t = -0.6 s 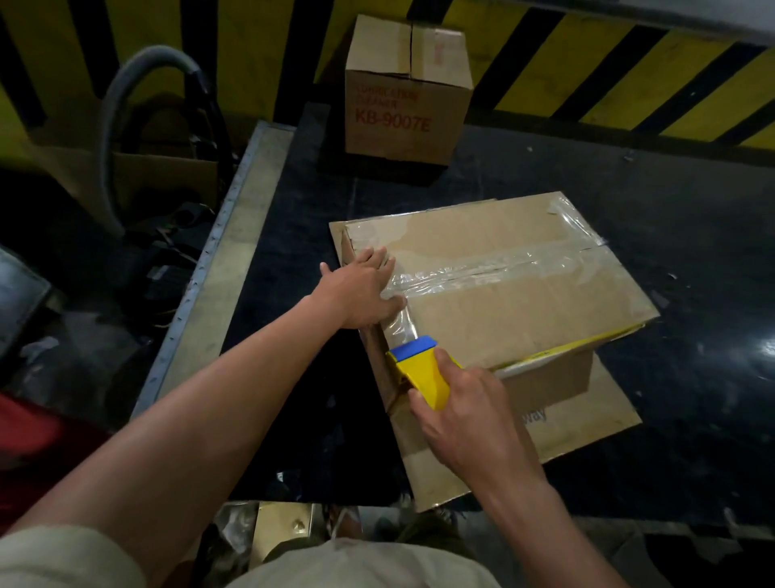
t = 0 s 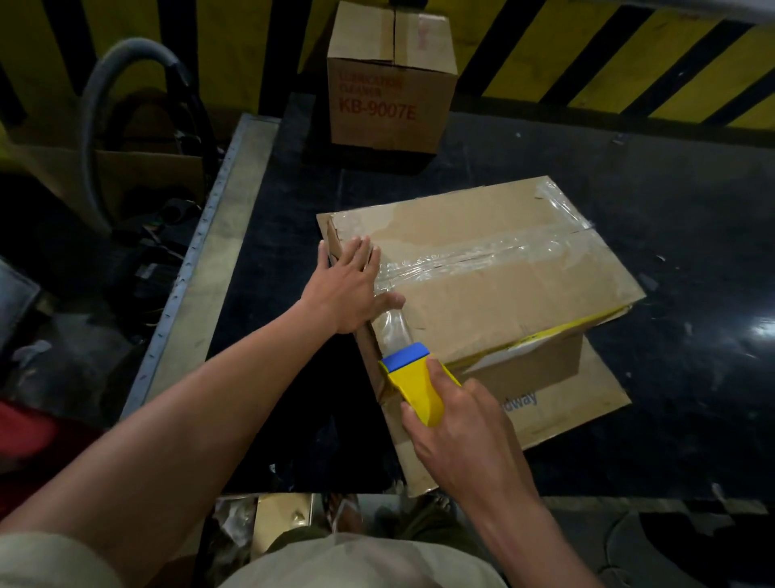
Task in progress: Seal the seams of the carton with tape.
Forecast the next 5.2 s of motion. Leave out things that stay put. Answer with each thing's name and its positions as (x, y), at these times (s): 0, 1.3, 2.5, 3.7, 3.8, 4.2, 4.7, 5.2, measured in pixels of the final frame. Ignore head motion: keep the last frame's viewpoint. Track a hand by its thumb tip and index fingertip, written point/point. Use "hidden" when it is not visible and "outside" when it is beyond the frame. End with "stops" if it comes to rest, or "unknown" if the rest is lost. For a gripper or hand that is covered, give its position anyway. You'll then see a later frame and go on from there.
yellow and blue tape dispenser: (417, 383) (431, 426) (514, 390) (680, 375) (674, 375) (682, 369) (689, 372) (688, 374)
left hand: (404, 291)/(376, 241) (420, 333)/(391, 269) (417, 350)/(387, 266) (603, 294)/(589, 261) (601, 296)/(588, 264) (611, 293)/(590, 255) (611, 306)/(593, 266) (615, 305)/(590, 269)
right hand: (402, 393)/(426, 340) (415, 437)/(443, 381) (500, 379)/(519, 337) (669, 356)/(664, 366) (666, 361)/(659, 375) (645, 386)/(683, 356) (651, 386)/(693, 359) (654, 387)/(690, 361)

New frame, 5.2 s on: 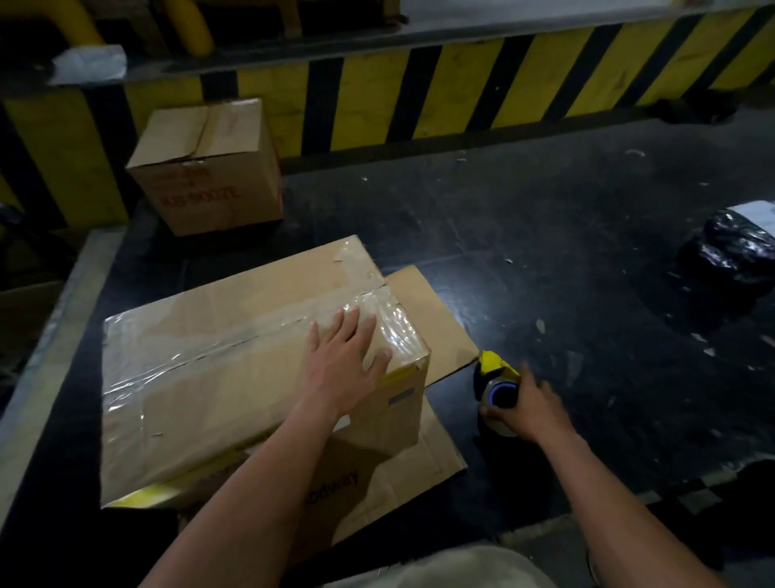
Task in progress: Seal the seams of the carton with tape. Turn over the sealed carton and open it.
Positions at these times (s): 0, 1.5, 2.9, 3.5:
large brown cardboard carton with yellow stripe: (266, 386) (191, 255) (211, 248) (199, 271)
yellow and blue tape dispenser: (498, 388) (431, 401) hidden hidden
left hand: (387, 345)/(371, 311) (54, 284)/outside (87, 354)/(41, 309) (67, 283)/(49, 256)
right hand: (481, 408)/(522, 367) (324, 164)/(335, 187) (342, 279)/(360, 215) (320, 241)/(339, 213)

